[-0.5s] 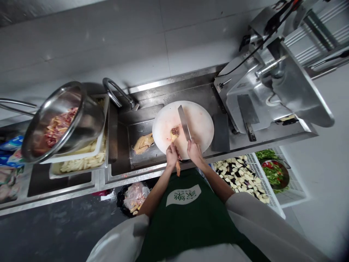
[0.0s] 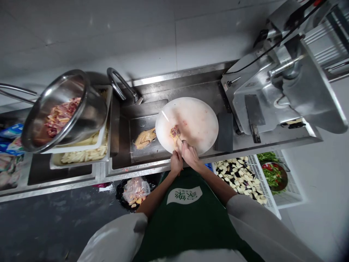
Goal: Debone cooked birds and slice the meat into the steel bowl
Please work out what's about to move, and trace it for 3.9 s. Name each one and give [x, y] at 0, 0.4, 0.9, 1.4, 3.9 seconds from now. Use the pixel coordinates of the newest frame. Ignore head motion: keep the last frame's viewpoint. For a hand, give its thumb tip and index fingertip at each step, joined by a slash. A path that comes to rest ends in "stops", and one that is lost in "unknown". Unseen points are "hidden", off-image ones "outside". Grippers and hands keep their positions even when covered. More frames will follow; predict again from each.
steel cleaver: [172, 128] [173, 130] [188, 131] [190, 131] [180, 128]
bird leg with foot: [177, 143] [176, 145] [170, 133] [169, 124] [180, 151]
left hand: [179, 152]/[179, 155] [179, 150]/[181, 153] [168, 129]/[175, 131] [170, 115]/[168, 118] [185, 164]/[183, 165]
right hand: [182, 146]/[182, 144] [184, 150]/[185, 147] [196, 148]/[196, 148] [198, 147]/[198, 147] [183, 150]/[183, 150]

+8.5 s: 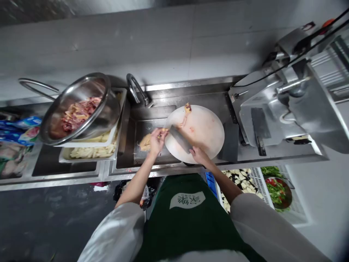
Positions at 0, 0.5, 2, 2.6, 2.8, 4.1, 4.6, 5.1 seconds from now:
steel cleaver: [180, 138] [186, 119] [188, 143] [176, 136] [186, 137] [210, 129] [183, 153] [197, 133]
bird leg with foot: [185, 116] [185, 116] [185, 116] [185, 116] [185, 116] [185, 116] [193, 112] [176, 137]
boneless piece of red meat: [164, 132] [181, 144] [179, 147] [179, 145] [179, 147] [182, 142] [188, 141] hidden
left hand: [168, 133]/[168, 134] [165, 151]/[165, 150] [180, 150]/[181, 148] [179, 150]/[180, 148] [180, 150]/[182, 148] [173, 126]/[174, 126] [200, 112]/[196, 112] [176, 141]/[173, 142]
right hand: [192, 150]/[192, 151] [196, 144]/[196, 144] [196, 155]/[195, 156] [182, 152]/[182, 150] [193, 149]/[192, 150] [214, 149]/[214, 150] [191, 159]/[191, 160] [206, 148]/[205, 145]

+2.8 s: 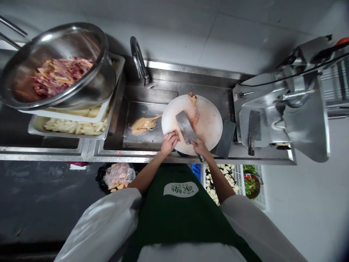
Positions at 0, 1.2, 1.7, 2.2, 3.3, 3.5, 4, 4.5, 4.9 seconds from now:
steel cleaver: [186, 127] [211, 123] [180, 143] [198, 125] [194, 114] [188, 121] [196, 96] [195, 103] [225, 79]
bird leg with foot: [195, 109] [195, 109] [198, 102] [180, 126] [170, 127] [167, 126] [167, 128] stops
boneless piece of red meat: [177, 136] [182, 132] [188, 132] hidden hidden hidden hidden hidden hidden
left hand: [178, 139]/[179, 137] [176, 113]/[176, 114] [204, 104]/[200, 103] [177, 130]/[172, 130] [157, 124]/[156, 127] [155, 124]/[155, 128] stops
right hand: [191, 140]/[190, 141] [213, 144]/[212, 144] [187, 150]/[187, 150] [204, 141]/[203, 139] [198, 139]/[198, 140] [196, 143]/[196, 144] [199, 137]/[200, 139] [193, 141]/[193, 141] [196, 137]/[196, 139]

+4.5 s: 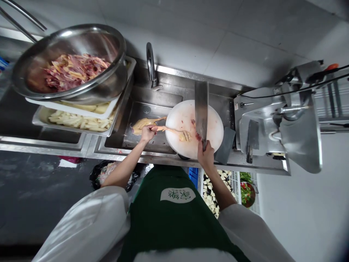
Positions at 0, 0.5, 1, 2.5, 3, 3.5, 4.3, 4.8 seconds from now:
steel cleaver: [201, 109] [231, 90] [182, 129] hidden hidden [187, 114] [181, 121] [180, 128]
bird leg with foot: [170, 131] [170, 131] [168, 132] [170, 135] [177, 132] [176, 133] [175, 140] [174, 141]
left hand: [159, 128]/[159, 129] [159, 128]/[159, 129] [158, 130]/[159, 130] [170, 135]/[168, 136] [178, 131]/[176, 128] [174, 134]/[172, 134] [172, 141]/[171, 139] [172, 141]/[172, 142]
right hand: [196, 145]/[196, 146] [200, 142]/[200, 144] [190, 146]/[189, 149] unknown

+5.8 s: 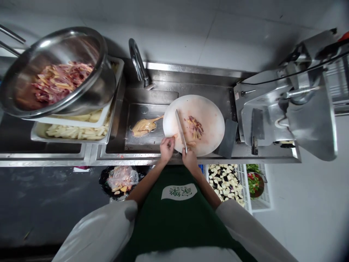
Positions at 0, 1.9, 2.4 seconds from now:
steel cleaver: [180, 127] [188, 135] outside
bird leg with foot: [173, 138] [205, 153] [205, 153]
bunch of chopped meat strips: [194, 128] [68, 79] hidden
left hand: [173, 140]/[174, 140] [118, 86]/[117, 79] [212, 153]/[215, 152]
right hand: [185, 148]/[185, 150] [182, 177]/[183, 183] outside

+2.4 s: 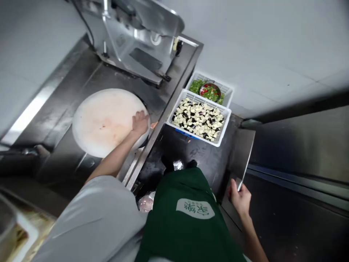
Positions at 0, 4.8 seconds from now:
steel cleaver: [243, 153] [135, 120]
left hand: [146, 121]/[149, 116] [40, 176]/[41, 175]
right hand: [231, 178]/[232, 188] [153, 128]/[147, 125]

